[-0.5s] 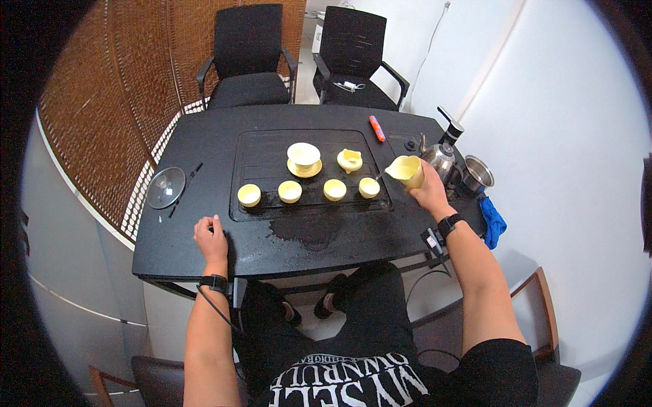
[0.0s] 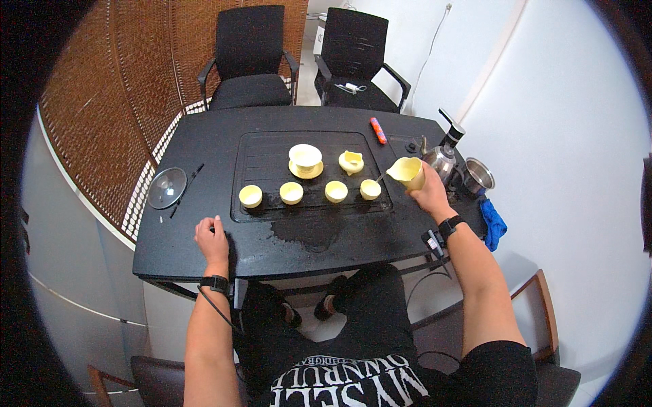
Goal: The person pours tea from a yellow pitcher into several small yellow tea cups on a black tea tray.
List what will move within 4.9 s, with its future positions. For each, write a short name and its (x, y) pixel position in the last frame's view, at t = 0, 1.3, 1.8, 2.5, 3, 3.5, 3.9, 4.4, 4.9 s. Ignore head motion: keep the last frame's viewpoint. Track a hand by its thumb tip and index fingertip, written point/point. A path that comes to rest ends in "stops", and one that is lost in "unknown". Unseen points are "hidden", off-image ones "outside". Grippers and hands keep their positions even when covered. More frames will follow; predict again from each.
yellow tea pitcher: (409, 173) (404, 175) (393, 173) (376, 170) (375, 168) (378, 165) stops

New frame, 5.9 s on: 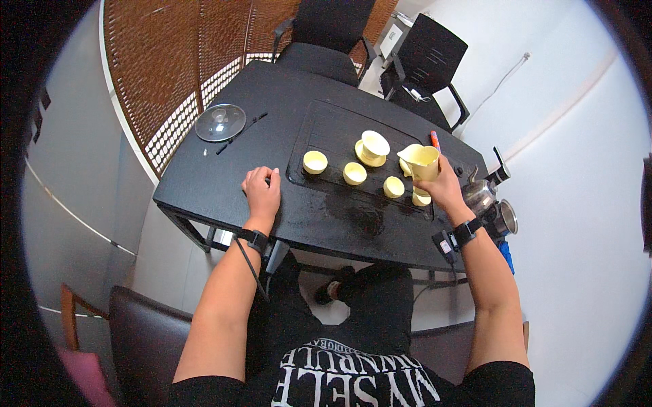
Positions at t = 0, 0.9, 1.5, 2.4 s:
yellow tea pitcher: (423, 163) (407, 158) (408, 155) (409, 153)
right hand: (417, 183)/(430, 156) (406, 181)/(417, 149) (410, 177)/(418, 145) (412, 175)/(420, 142)

